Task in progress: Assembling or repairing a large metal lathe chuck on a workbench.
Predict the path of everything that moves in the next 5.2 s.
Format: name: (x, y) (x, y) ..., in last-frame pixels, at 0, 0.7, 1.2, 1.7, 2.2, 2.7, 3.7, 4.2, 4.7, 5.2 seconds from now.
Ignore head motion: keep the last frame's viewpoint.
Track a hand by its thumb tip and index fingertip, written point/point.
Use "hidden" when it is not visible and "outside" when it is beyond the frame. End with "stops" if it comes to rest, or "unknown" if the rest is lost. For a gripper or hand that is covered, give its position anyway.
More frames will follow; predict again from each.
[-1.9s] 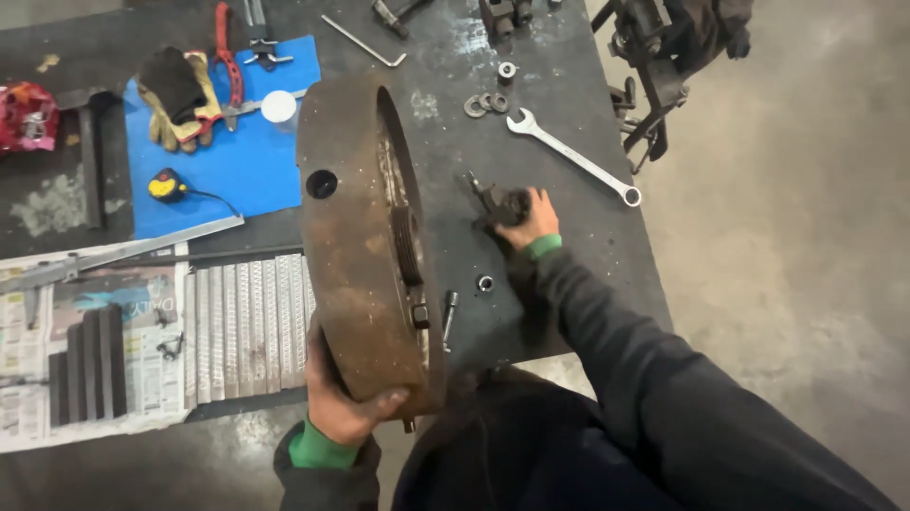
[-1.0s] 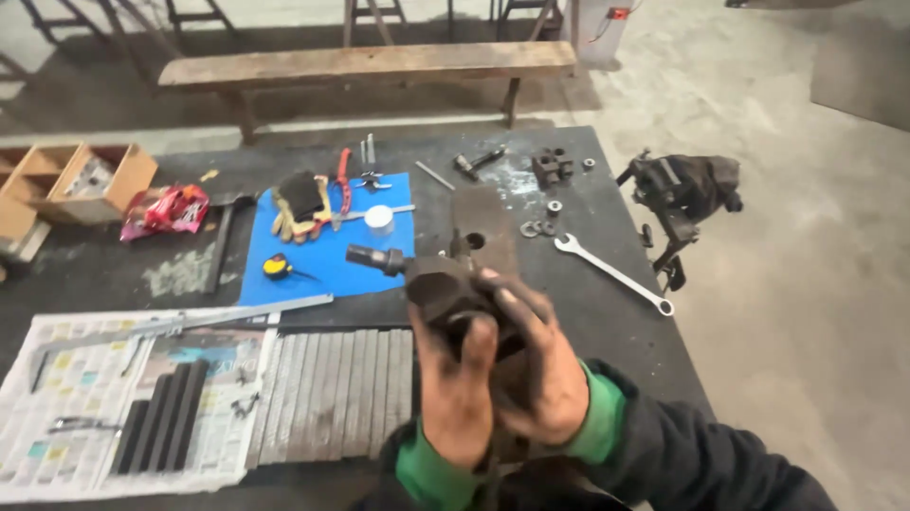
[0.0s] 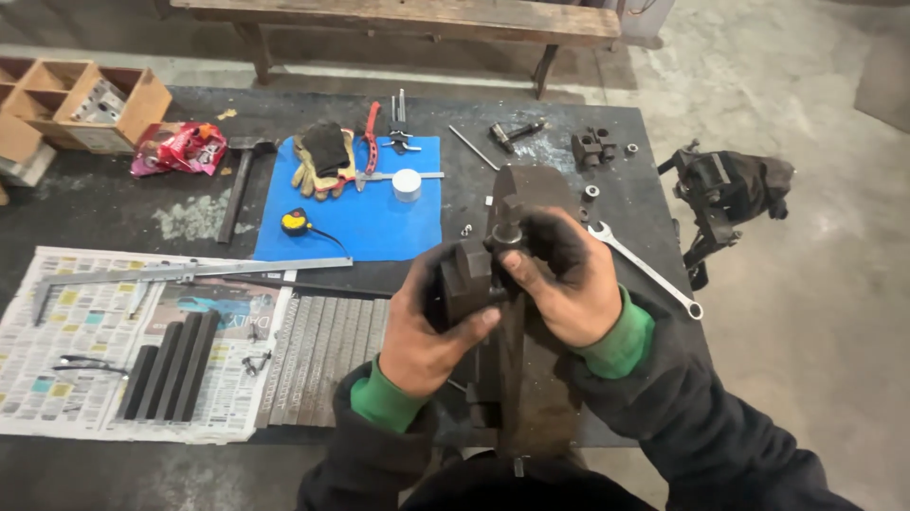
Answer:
chuck jaw with threaded adjusting screw: (476, 275) (462, 281) (465, 284) (464, 283) (462, 288) (480, 269) (505, 282) (495, 283) (460, 275) (459, 280)
left hand: (488, 314)/(464, 249) (472, 313)/(453, 255) (480, 317)/(454, 253) (480, 313)/(455, 251) (478, 317)/(459, 256) (477, 297)/(469, 245) (506, 313)/(484, 256) (501, 312)/(476, 257) (459, 307)/(451, 254) (476, 310)/(452, 249)
right hand: (509, 259)/(513, 224) (508, 256)/(512, 220) (532, 261)/(528, 222) (544, 270)/(519, 239) (568, 275)/(507, 253) (550, 258)/(518, 215) (583, 245)/(587, 214) (580, 248)/(572, 219) (538, 279)/(520, 220) (516, 295)/(497, 241)

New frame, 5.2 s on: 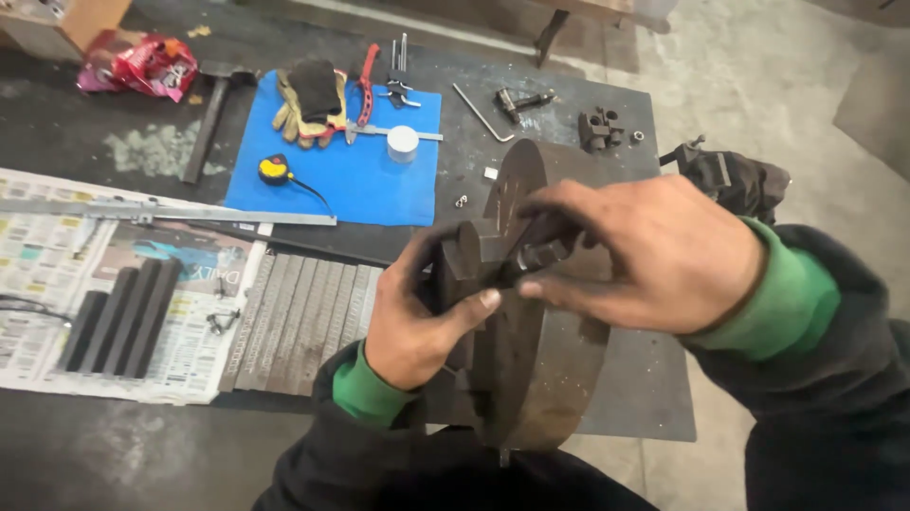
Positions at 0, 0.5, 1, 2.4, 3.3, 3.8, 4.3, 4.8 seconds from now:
chuck jaw with threaded adjusting screw: (481, 264) (497, 273) (505, 272) (764, 445) (700, 477) (721, 464) (716, 465) (709, 420)
left hand: (494, 298)/(473, 228) (510, 307)/(480, 234) (519, 304)/(488, 231) (756, 469)/(762, 431) outside (718, 499)/(689, 463) (715, 482)/(685, 458) (726, 438)/(706, 410)
right hand: (542, 290)/(527, 228) (559, 292)/(575, 243) (589, 294)/(590, 261) (748, 460)/(727, 431) (726, 485)/(696, 399) (728, 477)/(700, 386) (716, 474)/(697, 388) (696, 456)/(675, 415)

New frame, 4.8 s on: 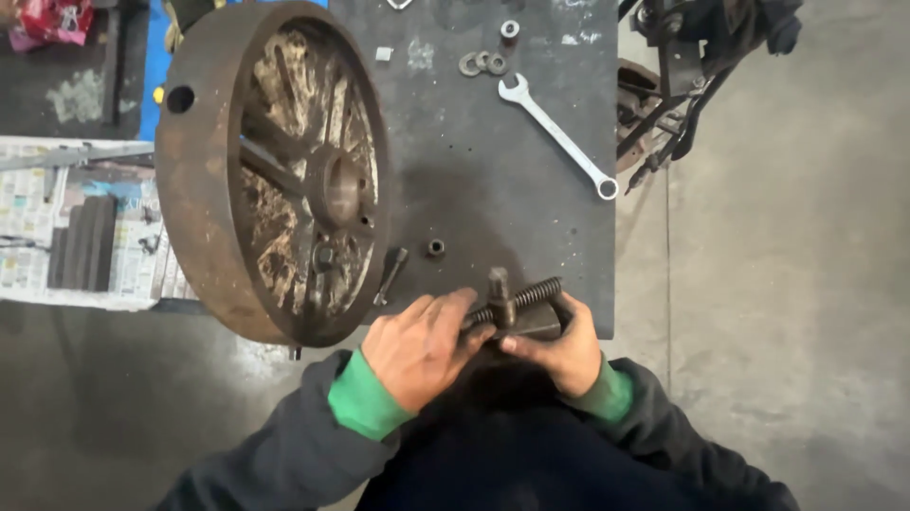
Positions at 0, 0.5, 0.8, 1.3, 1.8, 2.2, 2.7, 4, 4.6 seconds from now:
chuck jaw with threaded adjusting screw: (512, 311) (514, 312) (511, 303) (510, 316) (516, 323) (495, 326) (518, 335) (536, 332) (557, 329)
T-handle chuck key: (391, 275) (391, 275) (391, 275) (391, 275) (391, 275) (391, 275) (391, 275) (410, 367) (424, 347)
left hand: (483, 330)/(465, 301) (464, 327)/(440, 301) (465, 337)/(446, 307) (455, 342)/(441, 333) (469, 356)/(455, 336) (439, 335)/(441, 374) (389, 294)/(361, 282) (426, 398)/(413, 378) (408, 373)/(415, 342)
right hand: (506, 345)/(514, 304) (499, 349)/(536, 252) (509, 329)/(535, 252) (509, 336)/(532, 259) (541, 304)/(546, 269) (512, 338)/(524, 285) (538, 335)/(535, 305) (549, 310)/(536, 299) (573, 324)/(567, 303)

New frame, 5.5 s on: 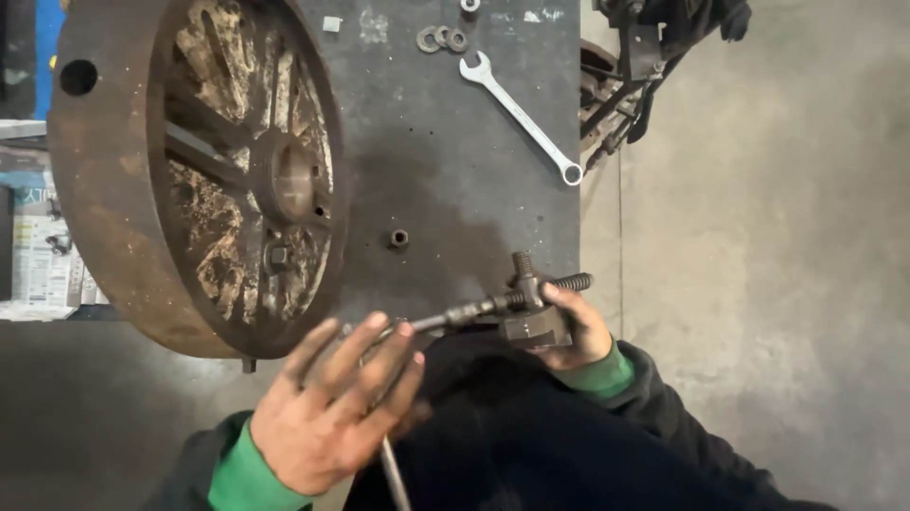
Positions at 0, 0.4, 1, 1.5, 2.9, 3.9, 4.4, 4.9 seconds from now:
chuck jaw with threaded adjusting screw: (532, 309) (551, 322) (521, 325) (532, 307) (550, 313) (574, 275) (574, 298) (572, 306)
T-handle chuck key: (419, 326) (412, 332) (454, 345) (435, 307) (434, 301) (450, 270) (428, 300) (441, 329)
left hand: (395, 394)/(406, 339) (345, 351)/(371, 311) (430, 375)/(406, 332) (380, 345)/(383, 302) (389, 324)/(409, 313) (421, 264)/(401, 202) (391, 323)/(395, 280) (381, 355)/(389, 354)
right hand: (551, 290)/(518, 285) (573, 309)/(539, 292) (541, 291)/(518, 309) (559, 279)/(539, 271) (592, 336)/(553, 302) (615, 282)/(579, 272) (619, 294)/(542, 278) (618, 300)/(557, 283)

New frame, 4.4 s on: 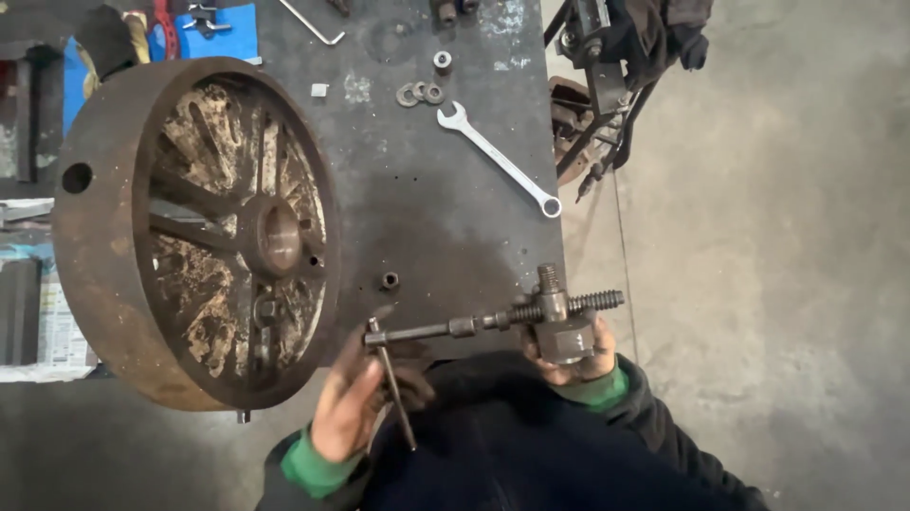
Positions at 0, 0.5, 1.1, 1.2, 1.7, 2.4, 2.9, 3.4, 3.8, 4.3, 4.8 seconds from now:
chuck jaw with threaded adjusting screw: (559, 318) (560, 325) (578, 314) (566, 316) (511, 344) (497, 352) (489, 351) (493, 355) (493, 353) stops
T-handle chuck key: (405, 336) (422, 363) (438, 214) stops
left hand: (376, 360)/(379, 318) (370, 392)/(379, 391) (459, 238)/(474, 254) (473, 282)/(495, 292) (461, 363)/(463, 363) (417, 368)/(423, 341) (416, 366)/(411, 335) (416, 380)/(410, 333) (421, 361)/(421, 359) (420, 375)/(418, 351) (403, 357)/(405, 367)
right hand: (602, 310)/(527, 301) (604, 315)/(544, 304) (613, 314)/(573, 277) (597, 328)/(563, 290) (531, 358)/(520, 318) (510, 376)/(505, 321) (507, 376)/(502, 320) (517, 374)/(509, 318) stops

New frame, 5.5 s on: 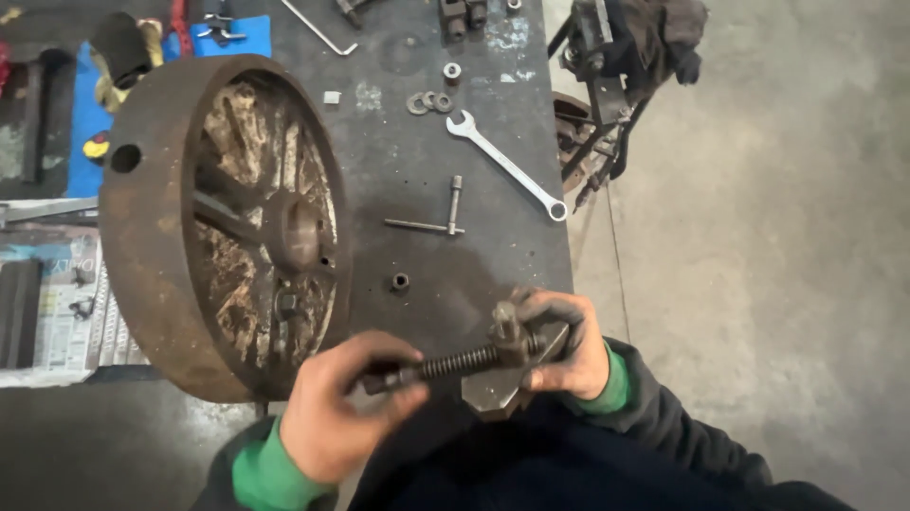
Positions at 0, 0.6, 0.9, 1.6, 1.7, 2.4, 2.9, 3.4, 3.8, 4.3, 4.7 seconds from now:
chuck jaw with threaded adjusting screw: (500, 361) (503, 366) (509, 368) (517, 358) (516, 359) (517, 353) (518, 347) (521, 353) (522, 355) (520, 364) (521, 367)
left hand: (418, 379)/(413, 361) (406, 370)/(414, 351) (411, 380)/(415, 360) (422, 394)/(425, 376) (424, 402)/(414, 340) (402, 380)/(428, 346) (414, 380)/(427, 370) (405, 380)/(396, 381) (412, 379)/(418, 364) (412, 417)/(408, 351) (414, 396)/(421, 365)
right hand: (527, 380)/(515, 327) (538, 388)/(515, 336) (544, 389)/(519, 336) (556, 373)/(531, 314) (561, 371)/(531, 320) (558, 363)/(525, 314) (558, 357)/(528, 311) (567, 362)/(534, 313) (570, 358)/(543, 302) (565, 366)/(533, 313) (565, 369)/(531, 322)

